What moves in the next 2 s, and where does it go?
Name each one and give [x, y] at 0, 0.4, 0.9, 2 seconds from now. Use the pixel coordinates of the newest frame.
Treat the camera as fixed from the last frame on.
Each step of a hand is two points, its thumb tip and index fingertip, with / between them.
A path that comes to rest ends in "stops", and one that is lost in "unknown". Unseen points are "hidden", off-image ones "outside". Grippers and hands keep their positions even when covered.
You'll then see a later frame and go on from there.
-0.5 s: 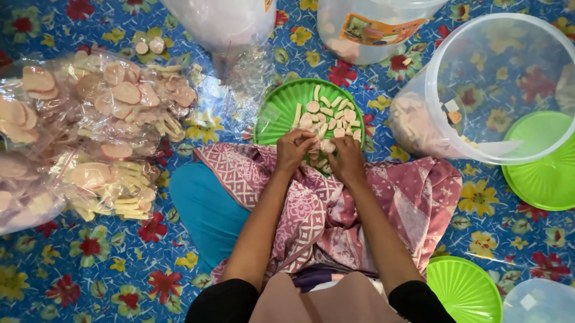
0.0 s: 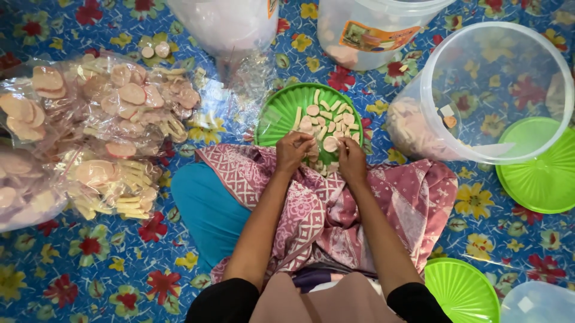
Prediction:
small clear plastic bag of crackers: [317, 159] [320, 160] [319, 155] [312, 140]
left hand: [314, 143]/[313, 138] [319, 151]/[319, 142] [326, 154]/[321, 132] [314, 136]/[305, 111]
right hand: [339, 140]/[337, 139] [333, 145]/[330, 142] [327, 147]/[330, 141] [320, 149]/[323, 142]

